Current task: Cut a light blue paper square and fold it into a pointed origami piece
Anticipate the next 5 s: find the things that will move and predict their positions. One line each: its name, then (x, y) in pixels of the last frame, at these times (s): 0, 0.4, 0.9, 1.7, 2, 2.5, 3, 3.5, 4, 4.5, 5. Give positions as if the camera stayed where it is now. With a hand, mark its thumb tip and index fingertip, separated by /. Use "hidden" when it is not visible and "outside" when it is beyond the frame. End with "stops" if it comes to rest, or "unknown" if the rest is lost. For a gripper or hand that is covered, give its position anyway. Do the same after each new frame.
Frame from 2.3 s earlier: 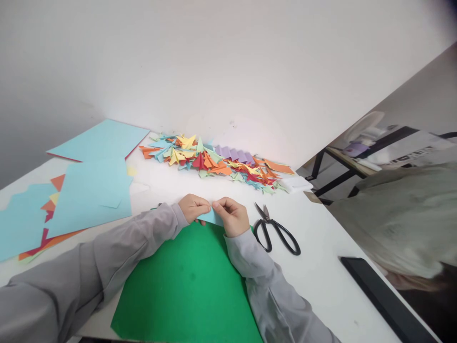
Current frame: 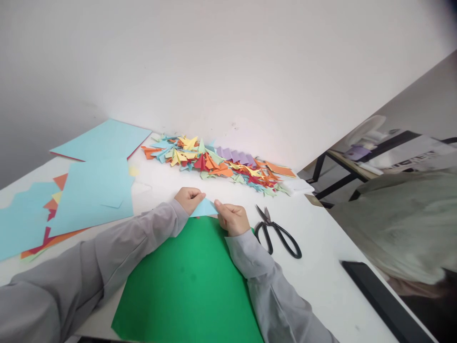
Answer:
small folded light blue paper: (205, 209) (207, 208) (206, 207) (218, 208) (218, 207) (217, 204) (216, 196) (213, 200) (212, 200) (211, 191) (215, 195)
left hand: (207, 194)/(202, 204) (210, 194)/(205, 202) (209, 193)/(203, 201) (213, 205)/(211, 208) (212, 205)/(209, 209) (210, 199)/(208, 205) (210, 199)/(208, 204) (217, 213)/(212, 214) (216, 211)/(212, 216) (214, 198)/(200, 208) (216, 200)/(204, 214)
right hand: (214, 202)/(225, 222) (220, 198)/(229, 221) (207, 207)/(212, 217) (211, 204)/(211, 208) (210, 204)/(216, 214) (218, 197)/(222, 212) (211, 204)/(215, 213) (210, 203)/(213, 214) (230, 192)/(226, 209) (220, 200)/(210, 207) (210, 205)/(212, 215)

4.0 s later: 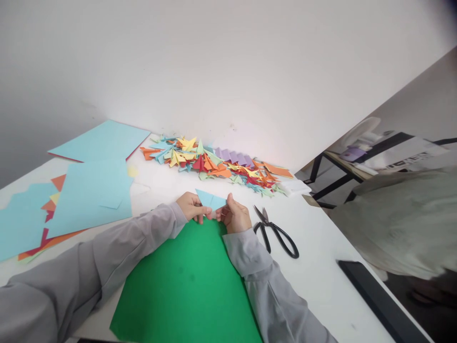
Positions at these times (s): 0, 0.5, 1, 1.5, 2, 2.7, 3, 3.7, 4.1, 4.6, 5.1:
small folded light blue paper: (211, 201) (210, 192) (214, 195) (213, 198) (211, 200) (213, 196) (212, 200) (207, 190) (199, 193) (211, 191) (207, 191)
left hand: (215, 211)/(211, 216) (212, 198)/(199, 208) (215, 200)/(203, 214) (209, 191)/(198, 205) (205, 185)/(195, 200) (209, 195)/(202, 203) (214, 209)/(207, 208) (210, 193)/(205, 186) (213, 200)/(208, 190) (211, 198)/(204, 198) (212, 201)/(205, 197)
right hand: (229, 193)/(224, 209) (219, 200)/(209, 208) (209, 205)/(211, 215) (205, 209)/(210, 216) (204, 213)/(211, 218) (206, 207)/(209, 213) (214, 201)/(214, 211) (211, 205)/(206, 202) (209, 206)/(206, 203) (216, 202)/(213, 199) (205, 208)/(205, 200)

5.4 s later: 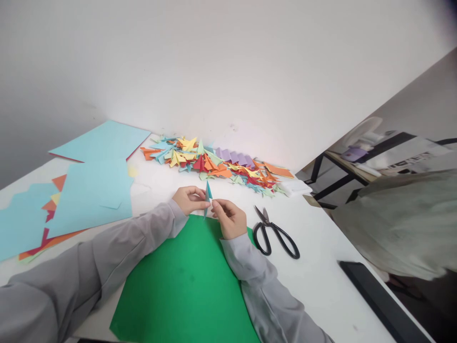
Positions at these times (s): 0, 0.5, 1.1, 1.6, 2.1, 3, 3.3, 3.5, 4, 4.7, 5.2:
small folded light blue paper: (208, 195) (209, 199) (209, 200) (209, 200) (211, 201) (220, 212) (221, 210) (222, 211) (217, 211) (215, 214) (207, 204)
left hand: (212, 207)/(204, 200) (211, 211)/(202, 203) (211, 211)/(201, 202) (212, 211)/(201, 203) (211, 207)/(202, 196) (213, 221)/(217, 202) (214, 210)/(216, 194) (214, 213)/(219, 197) (215, 202)/(218, 196) (218, 211)/(218, 201) (213, 202)/(211, 192)
right hand: (214, 202)/(211, 202) (211, 204)/(210, 200) (211, 203)/(210, 201) (210, 203)/(209, 202) (215, 201)/(214, 199) (215, 206)/(216, 198) (219, 205)/(218, 199) (219, 205)/(220, 198) (220, 208)/(219, 198) (215, 209)/(217, 197) (215, 204)/(215, 200)

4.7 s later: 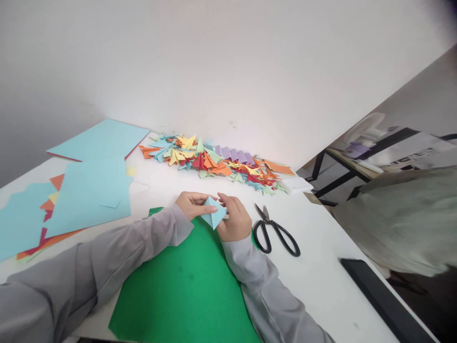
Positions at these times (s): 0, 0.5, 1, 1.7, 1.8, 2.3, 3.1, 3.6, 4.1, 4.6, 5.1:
small folded light blue paper: (214, 212) (206, 202) (206, 207) (207, 204) (208, 202) (209, 209) (213, 208) (212, 210) (212, 211) (212, 210) (208, 206)
left hand: (217, 209)/(217, 198) (212, 200)/(210, 190) (211, 196)/(210, 195) (213, 197)/(210, 194) (215, 206)/(211, 196) (216, 212)/(213, 206) (214, 220)/(213, 204) (214, 206)/(211, 204) (213, 203)/(210, 204) (216, 207)/(211, 205) (211, 198)/(210, 195)
right hand: (215, 207)/(217, 194) (214, 202)/(214, 197) (213, 201)/(213, 203) (215, 200)/(215, 202) (217, 199)/(217, 201) (214, 201)/(215, 202) (217, 199)/(218, 202) (214, 201)/(216, 201) (214, 202)/(215, 201) (218, 199)/(215, 202) (209, 203)/(211, 207)

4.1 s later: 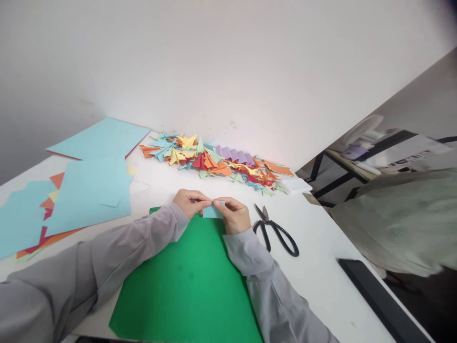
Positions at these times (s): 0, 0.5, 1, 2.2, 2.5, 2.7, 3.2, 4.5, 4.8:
small folded light blue paper: (213, 211) (213, 210) (209, 205) (203, 215) (206, 212) (208, 209) (208, 211) (217, 206) (218, 206)
left hand: (214, 203)/(211, 204) (217, 206)/(212, 205) (213, 198)/(211, 195) (212, 199)/(204, 203) (214, 202)/(208, 201) (213, 198)/(207, 203) (218, 207)/(209, 205) (218, 216)/(211, 214) (218, 207)/(211, 211)
right hand: (215, 201)/(216, 201) (219, 199)/(216, 202) (210, 202)/(212, 207) (210, 203)/(208, 207) (212, 201)/(211, 205) (216, 198)/(214, 204) (214, 200)/(212, 204) (222, 195)/(223, 203) (224, 195)/(224, 203)

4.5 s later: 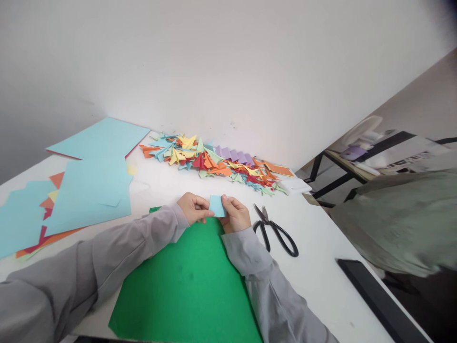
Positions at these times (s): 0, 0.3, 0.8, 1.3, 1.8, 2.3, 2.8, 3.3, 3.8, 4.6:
small folded light blue paper: (217, 206) (218, 206) (211, 216) (214, 211) (208, 204) (210, 208) (212, 209) (211, 209) (213, 207) (213, 205)
left hand: (218, 216)/(211, 214) (218, 207)/(211, 211) (216, 206)/(208, 210) (216, 200)/(203, 207) (216, 198)/(216, 204) (212, 200)/(210, 195) (216, 204)/(211, 200) (215, 204)/(211, 200) (217, 212)/(211, 208) (218, 205)/(213, 204)
right hand: (222, 195)/(223, 203) (224, 195)/(224, 204) (212, 201)/(213, 207) (220, 196)/(221, 207) (220, 198)/(216, 203) (215, 200)/(213, 200) (215, 201)/(216, 202) (216, 199)/(216, 200) (221, 196)/(219, 197) (220, 197)/(218, 198)

